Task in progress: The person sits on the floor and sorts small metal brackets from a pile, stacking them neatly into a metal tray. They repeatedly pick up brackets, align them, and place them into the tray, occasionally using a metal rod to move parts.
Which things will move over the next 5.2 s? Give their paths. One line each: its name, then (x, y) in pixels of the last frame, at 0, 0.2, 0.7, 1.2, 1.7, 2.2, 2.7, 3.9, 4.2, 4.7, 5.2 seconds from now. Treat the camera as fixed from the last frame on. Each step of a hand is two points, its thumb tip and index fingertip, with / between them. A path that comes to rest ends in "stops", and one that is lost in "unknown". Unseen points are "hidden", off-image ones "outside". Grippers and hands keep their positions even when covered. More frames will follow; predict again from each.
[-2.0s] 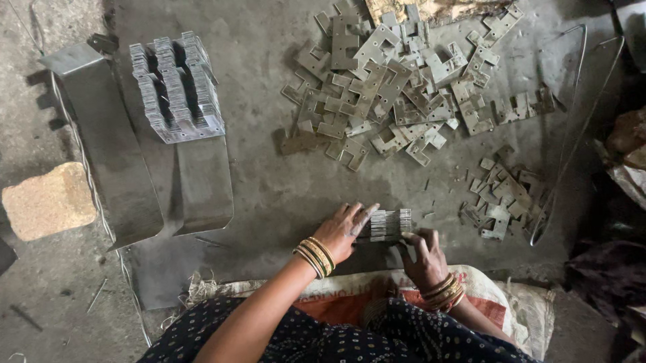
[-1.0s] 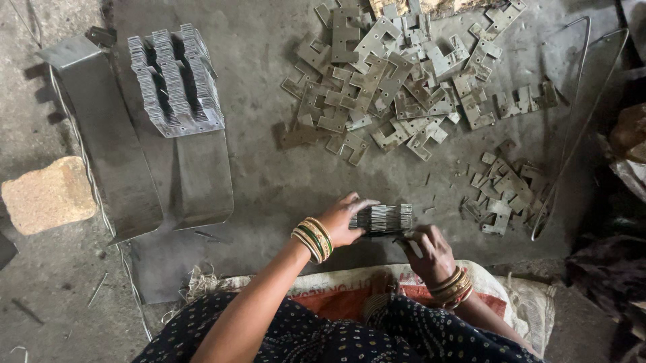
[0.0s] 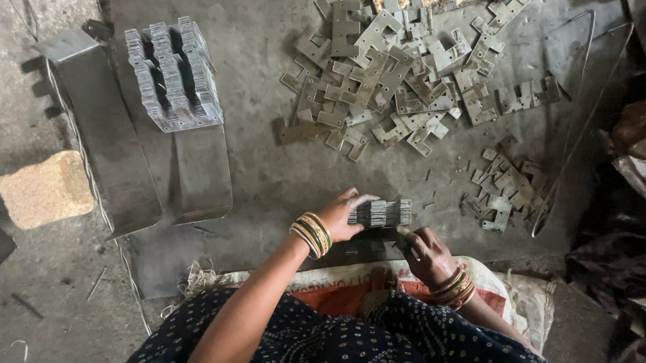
aligned stack of metal brackets: (382, 213) (382, 214) (382, 216) (381, 213) (380, 211) (379, 212) (378, 212) (372, 217) (381, 224) (317, 195) (166, 122)
dark flat metal piece: (384, 235) (383, 235) (384, 235) (385, 237) (407, 240) (413, 258) (459, 239) hidden hidden hidden hidden
left hand: (361, 229)/(375, 199) (360, 229)/(375, 199) (363, 228)/(375, 199) (362, 226)/(376, 197) (362, 225)/(375, 196) (361, 225)/(374, 197) (361, 222)/(374, 195) (363, 203)/(351, 176) (366, 235)/(368, 211) (334, 199)/(307, 172) (189, 151)/(163, 108)
right hand: (403, 245)/(400, 228) (402, 242)/(398, 223) (404, 242)/(399, 231) (406, 246)/(403, 243) (438, 249)/(434, 243) (441, 274)/(442, 268) (493, 273)/(500, 273) (378, 234)/(395, 191) (381, 241)/(400, 200) (392, 238)/(411, 202) (391, 228)/(402, 200)

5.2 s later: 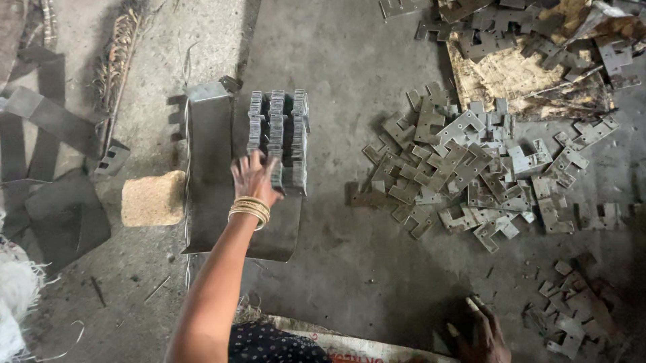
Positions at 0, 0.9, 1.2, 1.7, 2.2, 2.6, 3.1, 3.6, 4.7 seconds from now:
aligned stack of metal brackets: (283, 176) (292, 163) stops
V-shaped bent metal rod: hidden outside outside outside (523, 181) (491, 210) (572, 185) outside outside
left hand: (281, 199)/(274, 160) (405, 226)/(393, 181) (416, 246)/(409, 206) (403, 230)/(389, 204) (406, 235)/(385, 200) (407, 234)/(378, 193) (408, 233)/(379, 193) (423, 206)/(405, 186) (463, 183)/(469, 186)
right hand: (451, 326)/(470, 299) (645, 329)/outside outside (586, 298)/(581, 293) (514, 265)/(530, 239) (489, 307)/(499, 284) (539, 272)/(562, 254) (601, 349)/(634, 334) (583, 226)/(605, 216)

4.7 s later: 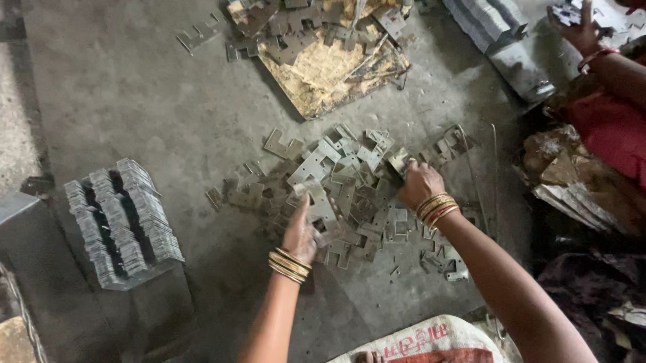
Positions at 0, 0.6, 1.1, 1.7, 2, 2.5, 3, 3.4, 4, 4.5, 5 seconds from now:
loose bunch of metal brackets: (317, 210) (334, 224) (327, 233) (313, 241) (314, 243) (326, 245) (317, 252) (322, 257) (312, 252) (310, 262) (296, 304)
few E-shaped metal brackets: (449, 145) (443, 142) (430, 154) (411, 181) (343, 259) (360, 280) (390, 270) (392, 272) (389, 275) (364, 285) hidden
left hand: (304, 199)/(315, 196) (320, 215)/(325, 210) (312, 219)/(324, 209) (312, 243)/(309, 226) (300, 246)/(306, 225) (305, 244)/(306, 230) (308, 251)/(307, 229) (318, 264)/(309, 226) (307, 255)/(306, 232) (286, 260)/(308, 246) (270, 283)/(295, 272)
right hand: (407, 185)/(416, 170) (441, 160)/(433, 145) (443, 170)/(435, 144) (409, 169)/(408, 160) (351, 244)/(344, 224) (367, 262)/(363, 245) (399, 254)/(396, 241) (398, 254)/(395, 239) (397, 252)/(393, 235) (369, 264)/(368, 242) (323, 220)/(313, 206)

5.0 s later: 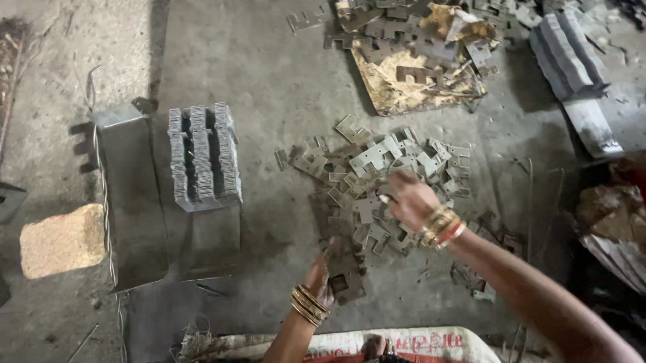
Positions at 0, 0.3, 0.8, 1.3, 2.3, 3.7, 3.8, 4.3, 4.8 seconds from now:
loose bunch of metal brackets: (345, 268) (329, 251) (326, 247) (322, 238) (313, 235) (305, 241) (304, 242) (300, 247) (297, 249)
left hand: (331, 241)/(350, 242) (322, 243)/(327, 238) (319, 232)/(332, 228) (304, 228)/(325, 226) (302, 230)/(306, 222) (285, 232)/(299, 228) (280, 229)/(306, 225) (273, 235)/(302, 233) (259, 238)/(297, 230)
right hand: (388, 205)/(383, 190) (361, 204)/(353, 189) (360, 201)/(350, 188) (381, 175)/(359, 156) (357, 199)/(373, 170) (367, 171)/(364, 152) (351, 173)/(344, 161) (327, 187)/(345, 150) (330, 231)/(321, 207)

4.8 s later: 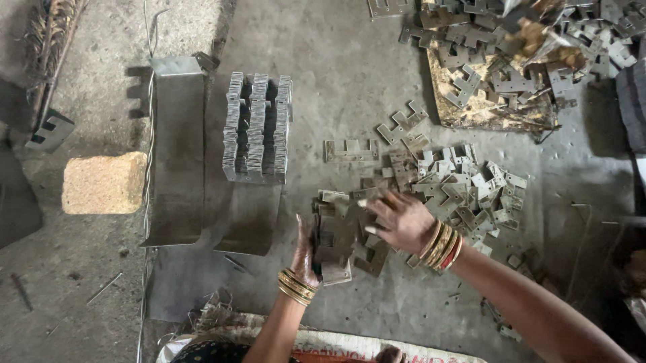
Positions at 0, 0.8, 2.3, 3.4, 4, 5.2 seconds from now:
loose bunch of metal brackets: (334, 238) (337, 239) (334, 242) (340, 246) (347, 243) (359, 232)
left hand: (299, 218)/(336, 218) (301, 218)/(336, 218) (306, 222)/(341, 227) (312, 226)/(345, 228) (325, 227)/(352, 230) (349, 229)/(358, 239)
right hand: (372, 228)/(369, 201) (386, 228)/(381, 205) (381, 214)/(377, 194) (402, 188)/(407, 181) (454, 210)/(454, 196) (405, 188)/(403, 170)

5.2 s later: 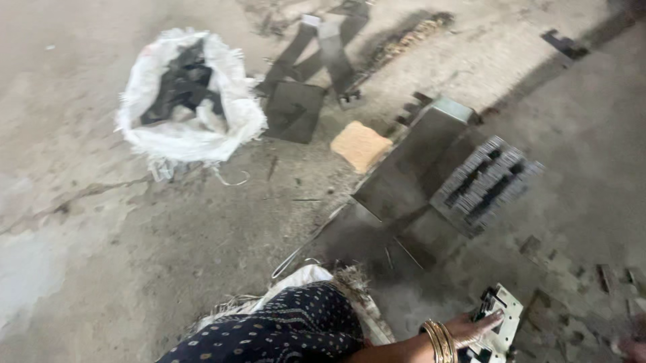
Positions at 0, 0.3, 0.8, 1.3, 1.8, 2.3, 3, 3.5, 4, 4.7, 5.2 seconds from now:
loose bunch of metal brackets: (498, 325) (495, 320) (474, 317) (488, 344) (492, 349) (509, 352) (490, 359) outside (492, 359) (485, 346) outside
left hand: (498, 313)/(484, 332) (492, 304)/(499, 297) (458, 289)/(471, 309) (488, 319)/(491, 325) (483, 307)/(495, 329) (508, 330)/(506, 345) (482, 328)/(481, 342) (482, 332)/(494, 353) (487, 325)/(501, 350) (472, 323)/(490, 345) (498, 344)/outside
right hand: (600, 323)/(605, 308) (491, 204)/(477, 171) outside outside/(586, 360) outside outside outside outside outside outside outside

